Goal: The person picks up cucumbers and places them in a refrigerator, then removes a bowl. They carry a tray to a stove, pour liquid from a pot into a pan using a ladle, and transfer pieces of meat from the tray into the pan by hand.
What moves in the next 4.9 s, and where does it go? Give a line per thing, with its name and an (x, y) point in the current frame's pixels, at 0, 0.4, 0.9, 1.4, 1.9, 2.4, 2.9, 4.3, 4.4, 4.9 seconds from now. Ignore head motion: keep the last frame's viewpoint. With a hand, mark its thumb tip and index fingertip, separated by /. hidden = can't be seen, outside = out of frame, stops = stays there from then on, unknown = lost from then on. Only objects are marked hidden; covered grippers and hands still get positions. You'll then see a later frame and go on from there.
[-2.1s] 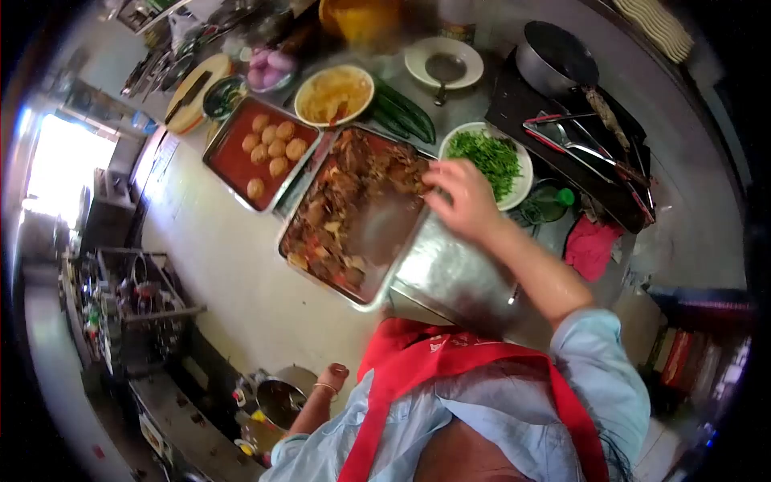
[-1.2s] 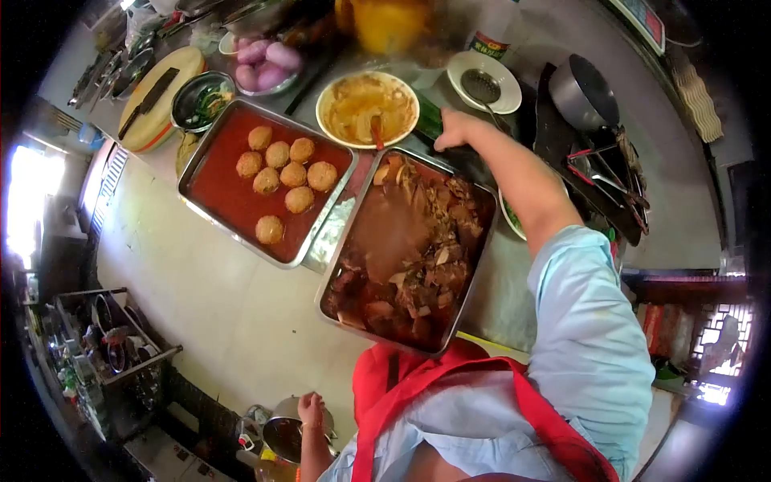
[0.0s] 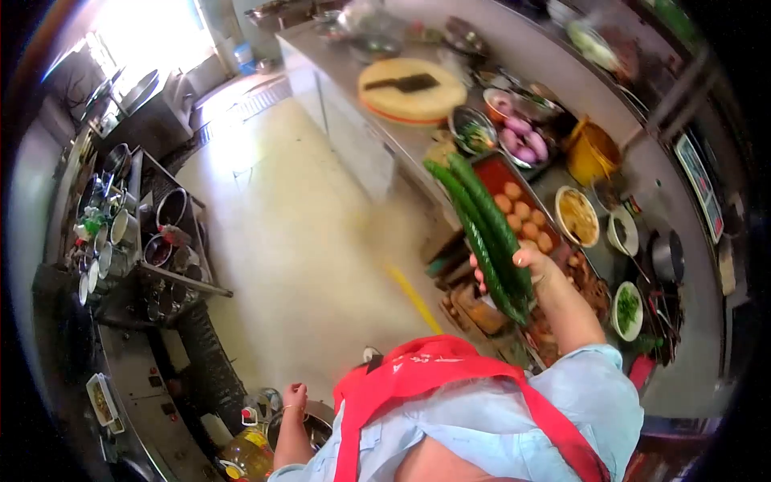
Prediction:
long green cucumbers: (485, 235) (393, 172) (339, 107) (259, 128) (201, 177) (204, 180) (264, 172) (347, 123) (351, 125) (345, 123)
stainless steel refrigerator door: (358, 145) (358, 145) (358, 145) (347, 142) (327, 154) (321, 141) stops
left hand: (303, 385)/(301, 385) (266, 259)/(265, 257) (267, 118)/(267, 121) (324, 86)/(327, 83) (242, 135)/(257, 132) (222, 161)/(232, 167) (289, 122)/(297, 122) (327, 103)/(333, 96) (319, 108)/(325, 101) (303, 110)/(306, 109)
right hand: (518, 259)/(477, 247) (394, 165)/(382, 174) (329, 85)/(329, 92) (243, 105)/(260, 121) (188, 159)/(205, 175) (190, 165)/(206, 179) (250, 159)/(265, 171) (331, 110)/(343, 114) (344, 107)/(350, 112) (335, 108)/(348, 111)

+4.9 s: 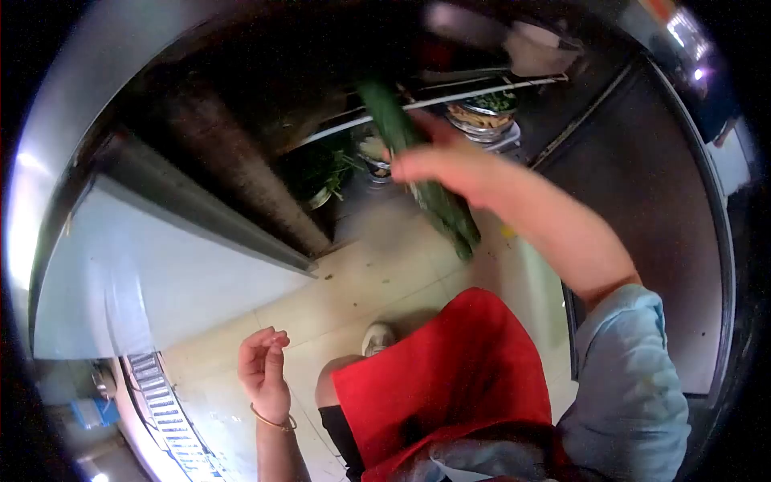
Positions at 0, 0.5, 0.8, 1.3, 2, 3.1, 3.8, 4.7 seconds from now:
long green cucumbers: (418, 166) (531, 241) (567, 266) (558, 273) (545, 263) hidden (401, 156) hidden
stainless steel refrigerator door: (651, 217) (651, 217) (651, 217) (651, 217) (651, 217) (651, 217) (651, 217) (676, 226)
steel bowl of pale food: (375, 147) (375, 147) (375, 147) (375, 147) (375, 147) (352, 147) (382, 115) hidden
left hand: (276, 346)/(271, 331) (372, 275)/(373, 257) (523, 197)/(565, 209) (529, 304)/(626, 396) (525, 296)/(600, 369) (326, 177)/(335, 163) (365, 125)/(372, 126) (624, 423)/(611, 428)
right hand: (392, 162)/(391, 131) (550, 296)/(543, 234) (577, 314)/(582, 261) (562, 318)/(562, 268) (553, 306)/(548, 259) (405, 137)/(415, 127) (542, 278)/(547, 263) unknown

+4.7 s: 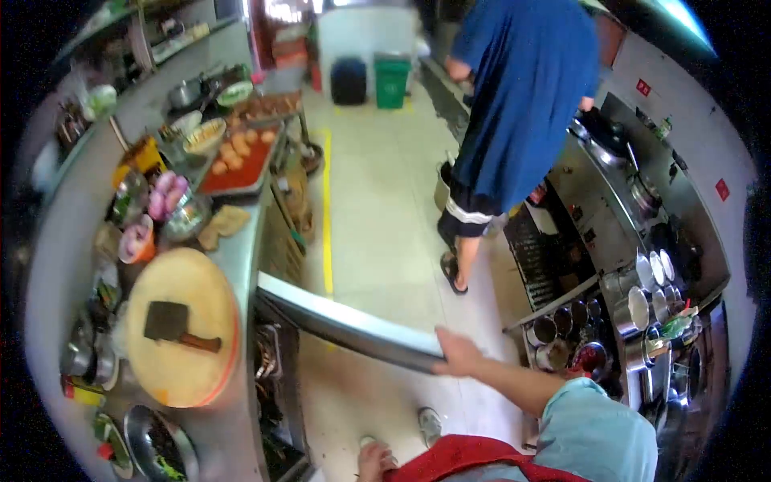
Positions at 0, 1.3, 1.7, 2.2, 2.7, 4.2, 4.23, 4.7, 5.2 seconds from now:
stainless steel refrigerator door: (349, 328) (281, 365) (281, 365) hidden hidden hidden hidden hidden hidden
left hand: (381, 445)/(383, 445) (317, 447)/(312, 442) (325, 366)/(319, 364) (323, 262)/(325, 263) (344, 174)/(344, 180) (386, 73)/(385, 76) (390, 72)/(389, 75) (405, 80)/(406, 80) (418, 78)/(419, 79)
right hand: (434, 366)/(440, 333) (501, 409)/(505, 396) (533, 189)/(533, 171) (600, 50)/(603, 53) (469, 209)/(477, 208) (470, 110)/(472, 115) (470, 111)/(472, 117) (494, 98)/(496, 101) (496, 90)/(498, 93)

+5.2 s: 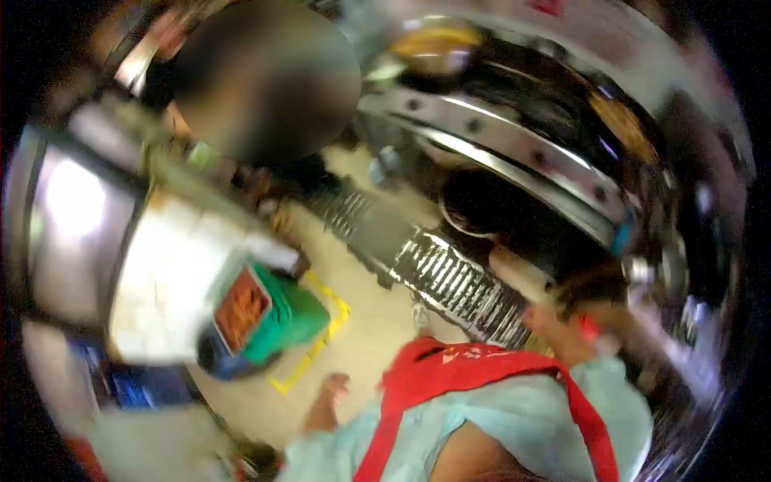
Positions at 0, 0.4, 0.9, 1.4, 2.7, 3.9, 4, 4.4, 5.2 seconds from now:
deep rectangular steel tray: hidden hidden outside outside (195, 151) (172, 379) (173, 395) outside outside
left hand: (347, 389)/(345, 379) (325, 286)/(330, 291) (362, 373)/(365, 375) (340, 294)/(344, 295) (402, 434)/(405, 433) outside outside outside outside
right hand: (522, 317)/(527, 318) (505, 288)/(511, 288) (409, 200)/(410, 198) (310, 7)/outside (260, 125)/(253, 117) (197, 391)/(196, 395) (201, 405)/(198, 409) (234, 468)/(232, 466) outside

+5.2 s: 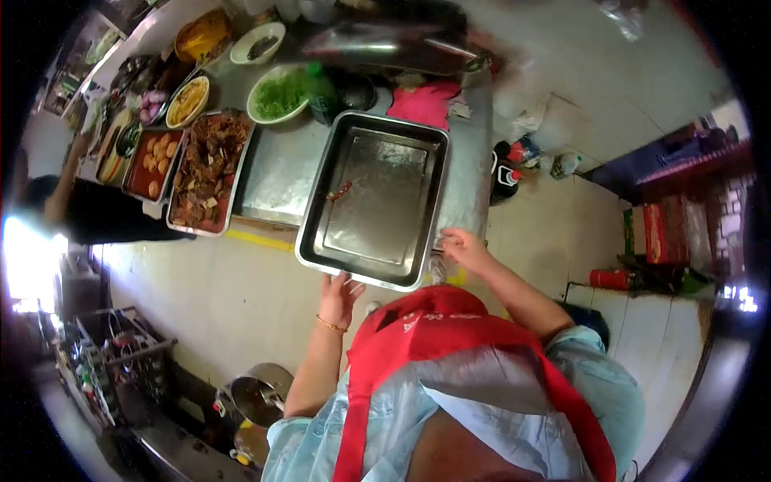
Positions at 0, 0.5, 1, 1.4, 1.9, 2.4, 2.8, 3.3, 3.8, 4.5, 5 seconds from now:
deep rectangular steel tray: (375, 199) (303, 188) stops
left hand: (343, 272)/(343, 265) (374, 262)/(373, 252) (395, 430)/(392, 428) (468, 448)/(468, 445) (458, 460)/(460, 456) outside outside outside outside outside outside
right hand: (443, 245)/(442, 233) (479, 159)/(480, 146) (381, 312)/(360, 301) (392, 351)/(386, 341) (320, 429)/(317, 424) outside outside outside outside outside outside

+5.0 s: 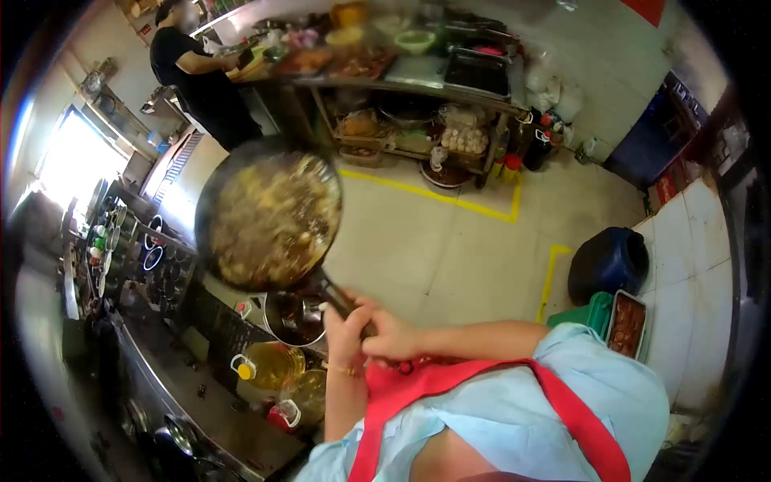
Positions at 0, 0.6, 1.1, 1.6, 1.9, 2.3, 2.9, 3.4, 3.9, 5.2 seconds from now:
black pan with wooden handle: (270, 217) (444, 68) (481, 67) (489, 72) (488, 71) (486, 68) (486, 66) (490, 63) (506, 52) (525, 56)
left hand: (364, 308)/(359, 298) (458, 121)/(458, 114) (475, 88)/(476, 88) (468, 74)/(474, 80) (469, 70)/(476, 76) (468, 68)/(474, 74) (466, 63)/(472, 71) (469, 57)/(475, 62) (484, 55)/(489, 57) (496, 66)/(501, 70)
right hand: (366, 345)/(345, 310) (440, 133)/(442, 123) (457, 94)/(462, 92) (451, 80)/(460, 83) (452, 72)/(457, 74) (450, 65)/(455, 68) (449, 60)/(453, 63) (452, 58)/(458, 61) (474, 62)/(486, 58) (477, 69)/(493, 69)

